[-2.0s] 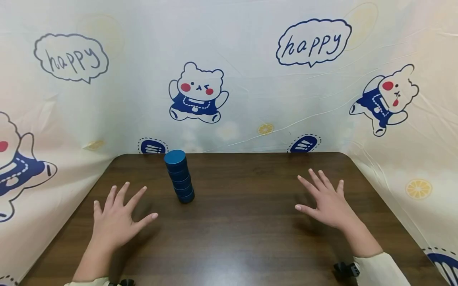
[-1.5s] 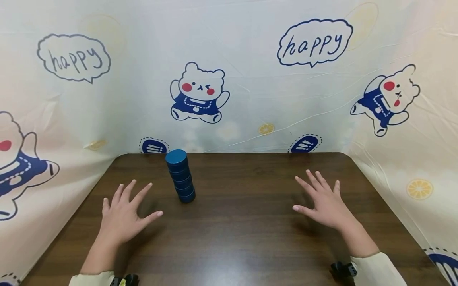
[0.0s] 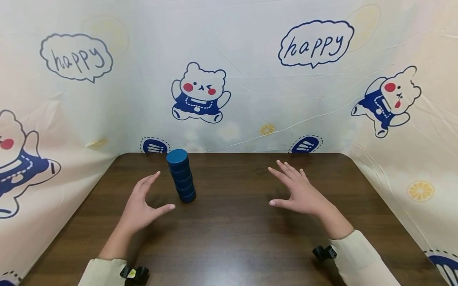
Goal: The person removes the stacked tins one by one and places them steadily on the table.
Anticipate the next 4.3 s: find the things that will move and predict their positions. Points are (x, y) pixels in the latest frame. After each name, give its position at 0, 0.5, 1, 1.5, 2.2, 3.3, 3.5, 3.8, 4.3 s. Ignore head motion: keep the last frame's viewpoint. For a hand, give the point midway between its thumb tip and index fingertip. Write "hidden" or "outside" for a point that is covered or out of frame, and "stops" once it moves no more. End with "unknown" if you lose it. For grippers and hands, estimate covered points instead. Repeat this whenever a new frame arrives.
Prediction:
left hand: (159, 189) (163, 185) (167, 183) (170, 181) (175, 181) stops
right hand: (263, 186) (256, 187) (246, 185) (235, 182) (212, 178) (184, 169) (180, 165) (177, 160) (169, 159)

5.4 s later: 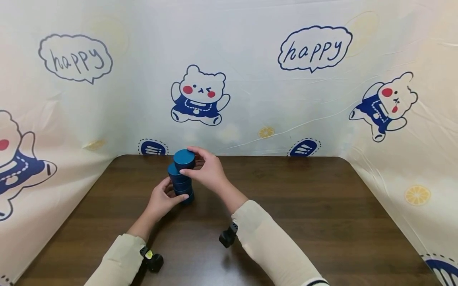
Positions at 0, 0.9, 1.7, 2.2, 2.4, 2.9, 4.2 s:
blue round tin: (185, 160) (200, 161) (213, 164) (217, 168) (219, 171) (223, 175) (226, 182)
right hand: (177, 159) (192, 160) (205, 164) (210, 169) (212, 171) (216, 174) (218, 182)

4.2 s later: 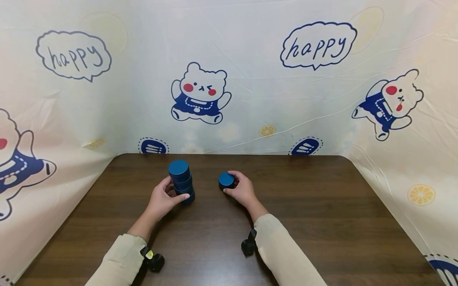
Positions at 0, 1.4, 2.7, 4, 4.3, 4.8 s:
right hand: (219, 182) (213, 172) (194, 169) (170, 170) stops

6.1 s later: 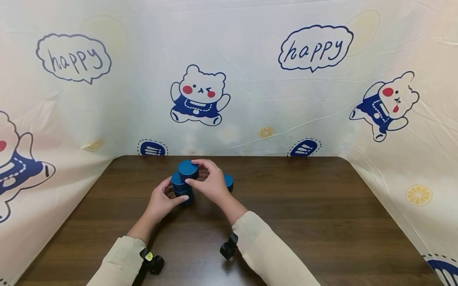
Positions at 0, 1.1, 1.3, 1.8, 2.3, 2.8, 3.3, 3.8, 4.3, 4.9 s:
blue round tin: (188, 170) (198, 171) (200, 171) (204, 173) (210, 173) (218, 174) (225, 176) (232, 174) (238, 174) (245, 173)
right hand: (182, 170) (192, 172) (193, 172) (197, 174) (203, 174) (212, 176) (219, 177) (227, 176) (233, 175) (240, 174)

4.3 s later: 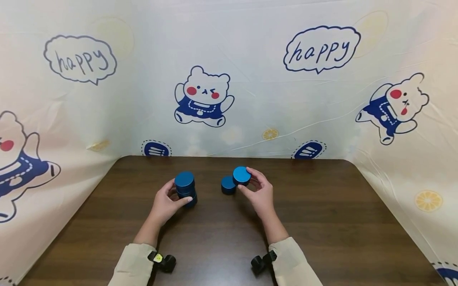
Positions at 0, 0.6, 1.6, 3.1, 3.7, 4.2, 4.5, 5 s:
blue round tin: (242, 176) (249, 175) (257, 177) (254, 185) stops
right hand: (236, 177) (244, 176) (252, 177) (250, 187) (252, 180) (245, 178) (243, 178) (237, 180)

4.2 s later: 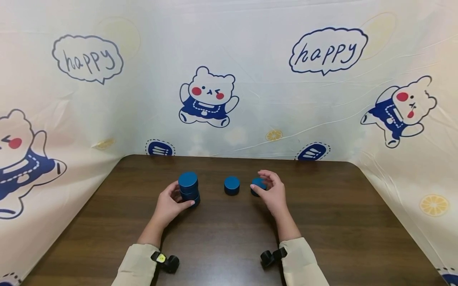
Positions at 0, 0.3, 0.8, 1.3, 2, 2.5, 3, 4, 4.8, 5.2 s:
right hand: (249, 179) (247, 179) (240, 180) (235, 181) (227, 183) (216, 183) (208, 183) (189, 181) (182, 183) (184, 183)

